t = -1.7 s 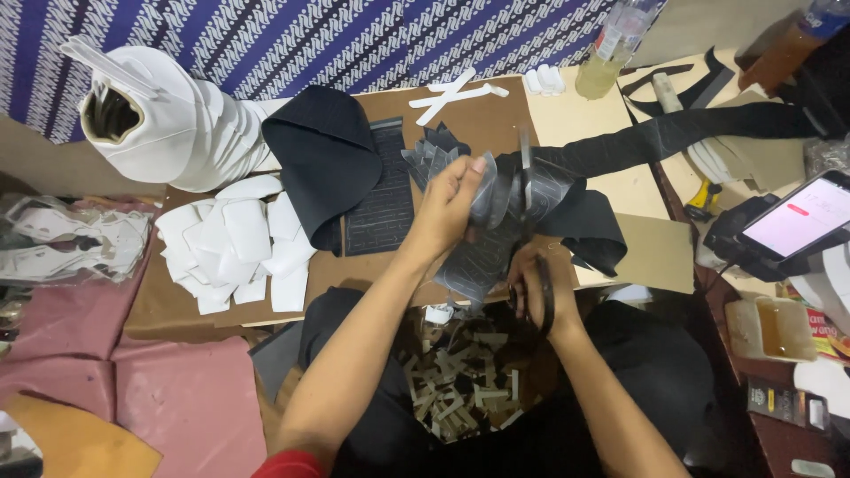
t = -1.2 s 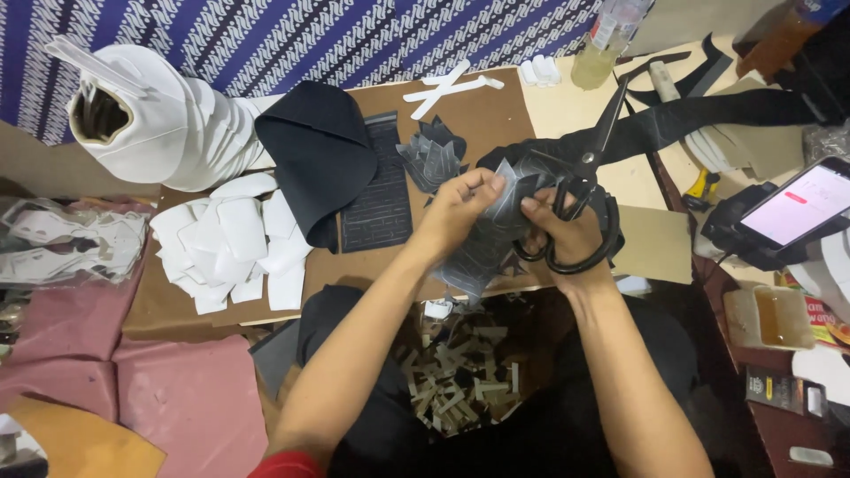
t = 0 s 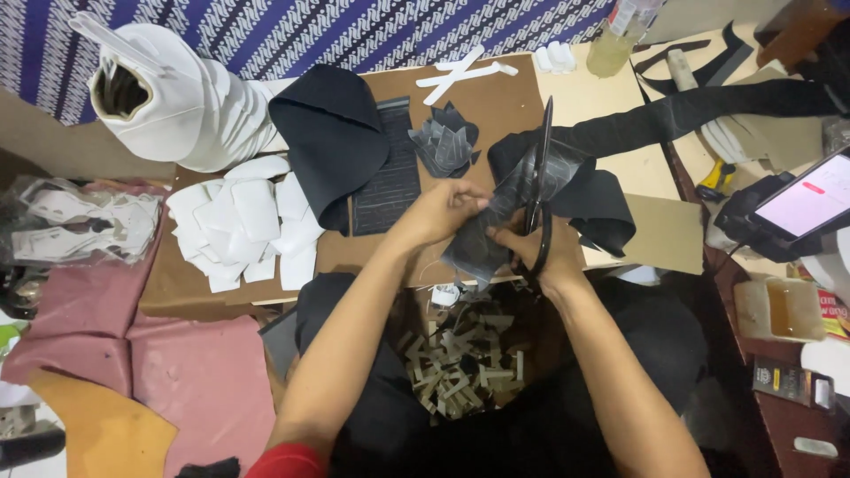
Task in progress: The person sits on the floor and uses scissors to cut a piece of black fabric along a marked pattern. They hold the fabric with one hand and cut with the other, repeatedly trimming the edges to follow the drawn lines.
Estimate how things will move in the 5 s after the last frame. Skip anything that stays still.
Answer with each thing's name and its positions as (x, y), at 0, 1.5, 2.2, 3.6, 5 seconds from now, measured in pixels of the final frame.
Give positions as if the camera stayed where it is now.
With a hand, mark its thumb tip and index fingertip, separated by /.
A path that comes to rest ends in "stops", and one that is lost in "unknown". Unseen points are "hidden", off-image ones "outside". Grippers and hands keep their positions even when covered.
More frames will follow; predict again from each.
large black scissors: (538, 206) (634, 236) (696, 162) (549, 249) (550, 255)
marked black fabric strip: (511, 212) (544, 221) (562, 127) (551, 157) (552, 157)
left hand: (483, 208)/(487, 201) (537, 231)/(548, 180) (500, 146)/(452, 65) (545, 198)/(551, 122) (544, 204)/(549, 124)
right hand: (494, 235)/(511, 233) (606, 219)/(589, 232) (619, 128)/(657, 146) (542, 276)/(528, 299) (552, 276)/(525, 293)

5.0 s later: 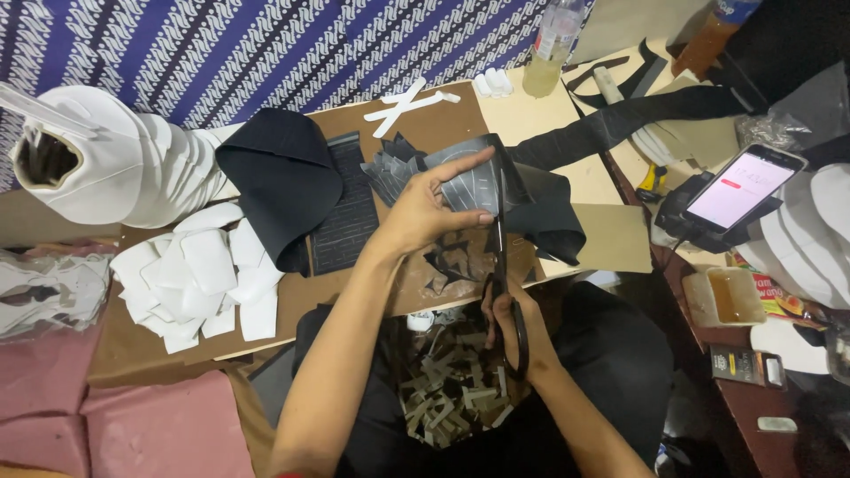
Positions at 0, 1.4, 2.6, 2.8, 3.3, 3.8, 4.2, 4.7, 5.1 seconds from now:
marked black fabric strip: (489, 183) (479, 190) (487, 199) (486, 201) (503, 215) (537, 221) stops
left hand: (488, 227)/(483, 153) (459, 208)/(467, 148) (480, 224)/(482, 161) (480, 225)/(481, 162) (484, 242)/(492, 168) (503, 184)/(493, 191) (499, 184)/(484, 213) (495, 190)/(481, 209) (487, 192)/(480, 211)
right hand: (505, 293)/(485, 311) (485, 307)/(486, 323) (504, 291)/(494, 323) (506, 290)/(493, 322) (515, 284)/(489, 305) (511, 270)/(483, 304) (508, 280)/(483, 302) (513, 281)/(485, 301) (515, 285)/(489, 308)

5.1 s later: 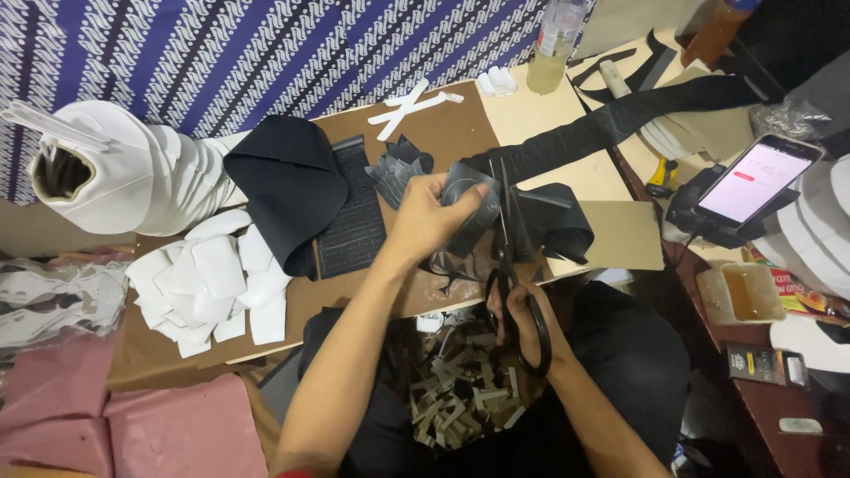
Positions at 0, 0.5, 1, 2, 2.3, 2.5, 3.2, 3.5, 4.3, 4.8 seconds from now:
large black scissors: (509, 268) (507, 270) (505, 278) (516, 254) (499, 254) (495, 254) (506, 247) (506, 247) (511, 248) (509, 255)
chalk-lined dark fabric piece: (471, 206) (464, 209) (455, 212) (489, 169) (463, 167) (462, 167) (470, 174) (468, 174) (470, 188) (463, 189)
left hand: (486, 191)/(479, 211) (471, 199)/(461, 216) (464, 204)/(450, 221) (473, 177)/(457, 158) (474, 171)/(458, 145) (476, 174)/(460, 144) (488, 184)/(477, 155) (485, 184)/(476, 154) (492, 204)/(488, 170) (481, 204)/(479, 161)
right hand: (517, 285)/(493, 308) (516, 293)/(500, 318) (510, 303)/(509, 330) (537, 268)/(499, 305) (501, 269)/(487, 301) (495, 274)/(486, 306) (512, 267)/(492, 291) (512, 266)/(496, 298) (515, 266)/(495, 290) (520, 270)/(501, 301)

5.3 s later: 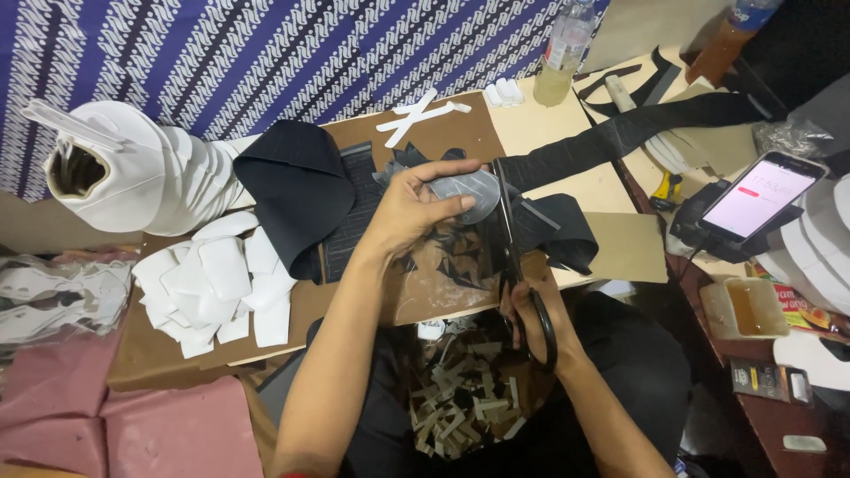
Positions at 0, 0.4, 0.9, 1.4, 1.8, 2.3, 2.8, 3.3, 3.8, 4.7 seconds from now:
large black scissors: (514, 266) (512, 259) (514, 260) (510, 263) (508, 266) (508, 263) (507, 263) (509, 260) (509, 264) (568, 193)
marked black fabric strip: (550, 230) (550, 230) (550, 230) (550, 230) (550, 230) (550, 230) (550, 230) (550, 230) (550, 230) (464, 271)
left hand: (476, 204)/(473, 162) (498, 188)/(480, 158) (503, 203)/(485, 157) (493, 207)/(477, 146) (485, 207)/(474, 141) (494, 222)/(489, 149) (491, 221)/(488, 149) (493, 224)/(491, 150) (492, 222)/(488, 151) (468, 214)/(454, 184)
right hand: (525, 278)/(508, 317) (511, 279)/(503, 312) (522, 272)/(503, 307) (521, 279)/(506, 314) (513, 282)/(508, 318) (506, 279)/(499, 307) (505, 281)/(503, 314) (510, 275)/(501, 311) (495, 271)/(501, 306) (504, 225)/(533, 212)

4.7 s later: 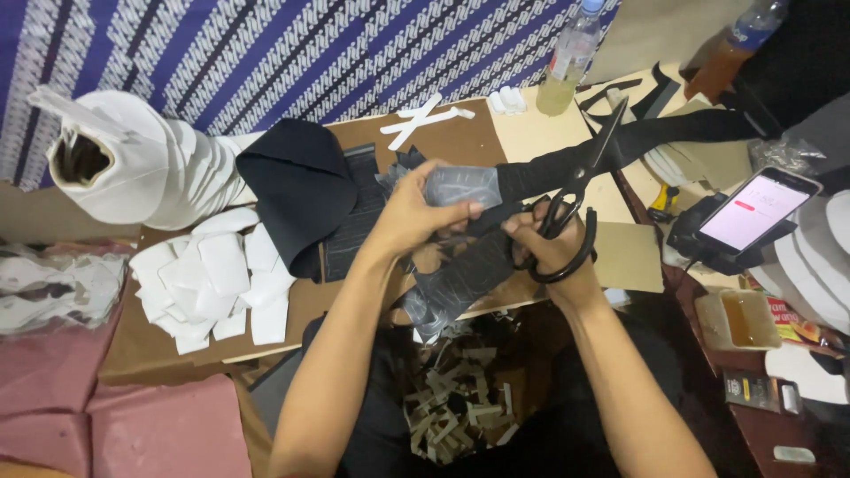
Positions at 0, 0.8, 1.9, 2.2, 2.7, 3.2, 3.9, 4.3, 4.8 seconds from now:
large black scissors: (574, 197) (556, 186) (491, 245) (490, 244) (491, 243) stops
chalk-lined dark fabric piece: (462, 187) (489, 193) (454, 161) (453, 160) (456, 159) (456, 160) (459, 163) (470, 169) (468, 171)
left hand: (477, 213)/(463, 183) (501, 199)/(497, 184) (470, 187)/(461, 160) (470, 187)/(461, 162) (473, 184)/(463, 158) (473, 185)/(464, 160) (472, 187)/(460, 149) (479, 200)/(467, 154) (474, 207)/(464, 153)
right hand: (511, 226)/(539, 214) (507, 207)/(527, 208) (491, 256)/(481, 291) (495, 252)/(484, 295) (488, 255)/(480, 287) (492, 257)/(486, 289) (493, 264)/(490, 298) (507, 259)/(484, 290) (504, 260)/(492, 300)

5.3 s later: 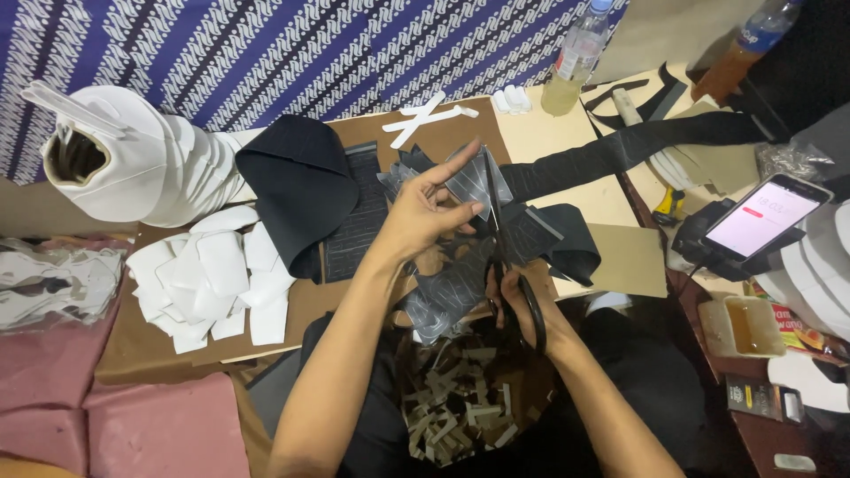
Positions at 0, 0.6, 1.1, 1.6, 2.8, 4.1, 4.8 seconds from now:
large black scissors: (502, 252) (517, 253) (507, 248) (508, 250) (546, 230) (608, 215) (595, 195)
marked black fabric strip: (465, 279) (465, 279) (465, 279) (465, 279) (465, 279) (497, 235) (474, 171)
chalk-lined dark fabric piece: (474, 179) (480, 203) (493, 204) (486, 207) (424, 191) hidden hidden
left hand: (479, 214)/(473, 157) (478, 221)/(473, 202) (494, 188)/(497, 204) (486, 188)/(489, 209) (430, 212)/(427, 207) (486, 209)/(491, 184) (482, 164)/(467, 169)
right hand: (509, 265)/(491, 299) (547, 253)/(500, 291) (515, 258)/(493, 290) (520, 264)/(499, 300) (557, 222)/(528, 272) (633, 215)/(574, 243) (525, 207)/(541, 203)

